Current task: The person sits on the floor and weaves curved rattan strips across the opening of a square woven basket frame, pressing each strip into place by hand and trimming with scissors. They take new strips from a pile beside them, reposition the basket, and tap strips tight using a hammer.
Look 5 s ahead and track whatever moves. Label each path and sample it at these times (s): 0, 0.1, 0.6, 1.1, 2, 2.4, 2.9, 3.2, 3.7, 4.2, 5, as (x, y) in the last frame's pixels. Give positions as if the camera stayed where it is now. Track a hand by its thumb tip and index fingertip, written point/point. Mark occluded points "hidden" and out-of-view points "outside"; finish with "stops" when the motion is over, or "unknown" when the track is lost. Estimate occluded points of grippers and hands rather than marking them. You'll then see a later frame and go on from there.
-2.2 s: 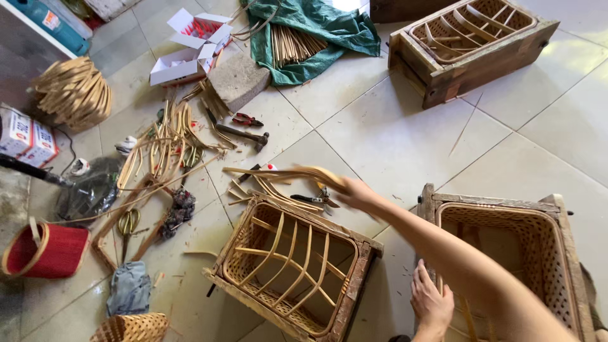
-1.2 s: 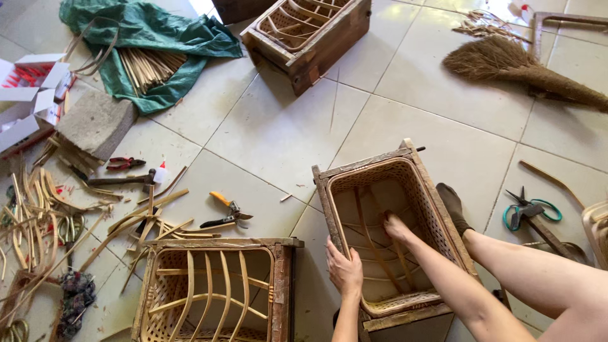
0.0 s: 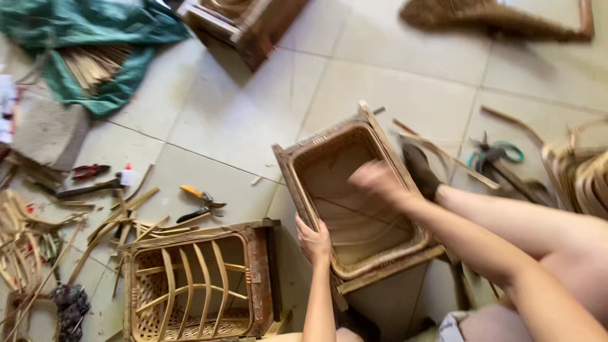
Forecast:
long pale bent rattan strip: (461, 165) (479, 121) (456, 109) stops
bunch of short rattan strips: (356, 226) (356, 226) (353, 220) (352, 224) (352, 224) (364, 223) (369, 233) (361, 220) (356, 211) (351, 192) (362, 197)
left hand: (319, 221)/(295, 214) (318, 220)/(294, 214) (318, 221)/(294, 215) (317, 229)/(293, 219) (315, 227)/(291, 215) (316, 224)/(292, 214) (315, 224)/(291, 214) (315, 224)/(292, 214) (315, 224)/(292, 215) (316, 224)/(292, 214) (294, 228)/(272, 219)
right hand: (365, 184)/(367, 187) (354, 224)/(356, 222) (355, 240)/(362, 240) (359, 240)/(364, 241) (358, 243)/(364, 242) (355, 229)/(347, 221) (362, 235)/(357, 228) (354, 221)/(355, 218) (352, 221)/(356, 220) (340, 194)/(338, 191) (367, 198)/(363, 195)

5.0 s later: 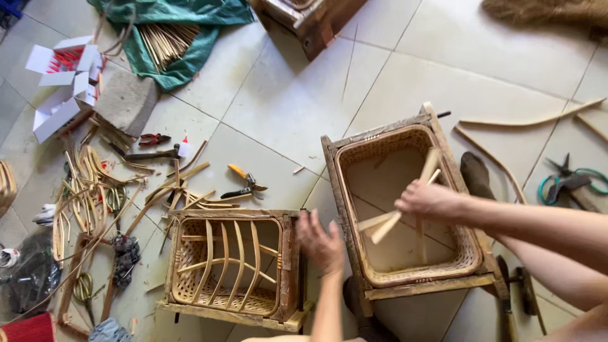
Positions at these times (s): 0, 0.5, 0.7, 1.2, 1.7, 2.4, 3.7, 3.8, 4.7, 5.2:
woven basket in wooden mold with black bolt: (407, 207) (407, 207) (407, 207) (400, 212) (404, 210) (421, 231) (421, 231) (421, 231) (399, 216) (392, 215)
bunch of short rattan strips: (406, 203) (517, 157) (534, 158) stops
rectangular rattan rim hoop: (407, 205) (407, 205) (407, 205) (399, 210) (406, 205) (427, 97) (591, 124) stops
small black-handled wrench: hidden hidden hidden hidden hidden hidden (531, 271) (531, 271) (445, 151) (453, 149)
left hand: (331, 224)/(311, 211) (292, 246)/(266, 229) (275, 247)/(246, 234) (456, 262)/(429, 258) (479, 265)/(453, 269) (447, 285)/(445, 246) (343, 235)/(344, 211) (324, 224)/(326, 201) (327, 172)/(329, 178) (325, 178)/(328, 187)
right hand: (412, 206)/(408, 202) (511, 165)/(514, 148) (462, 183)/(445, 175) (441, 229)/(439, 219) (423, 228)/(425, 221) (541, 44)/(529, 44) (525, 289)/(539, 265) (526, 294)/(539, 268) (446, 155)/(442, 148) (429, 145)/(429, 145)

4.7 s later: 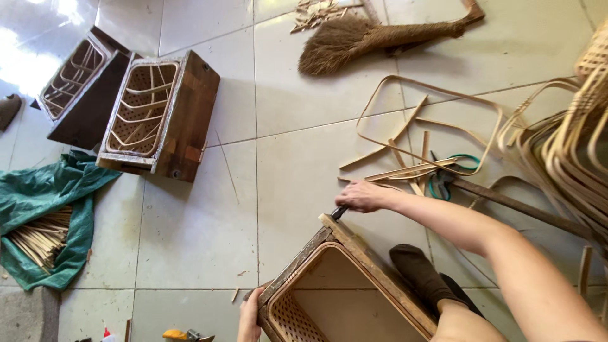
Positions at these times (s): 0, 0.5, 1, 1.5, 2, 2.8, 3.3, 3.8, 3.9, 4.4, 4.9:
woven basket in wooden mold with black bolt: (342, 296) (337, 296) (337, 294) (339, 292) (341, 300) (341, 309) (343, 314) (343, 314) (343, 314) (341, 306) (341, 303)
small black-handled wrench: (342, 209) (349, 202) (351, 199) (341, 200) (347, 201) (346, 199) (347, 202) (344, 202) (345, 201) (347, 203) (308, 240)
small rattan scrap: hidden hidden hidden hidden hidden hidden hidden (321, 279) (337, 287) (205, 275) (160, 289)
left hand: (260, 285)/(267, 286) (262, 292)/(271, 296) (265, 287)/(275, 292) (259, 285)/(246, 287) (254, 288)/(243, 289) (250, 292)/(246, 293) (314, 295)/(320, 280) (328, 277)/(328, 270) (336, 288)/(335, 284) (245, 302)/(248, 301) (260, 290)/(266, 295)
right hand: (346, 211)/(339, 206) (329, 208)/(328, 207) (331, 214)/(325, 208) (332, 212)/(327, 199) (327, 209)/(322, 203) (326, 210)/(322, 206) (332, 211)/(330, 207) (333, 214)/(329, 207) (333, 214)/(327, 204) (350, 202)/(342, 201) (295, 253)/(281, 254)

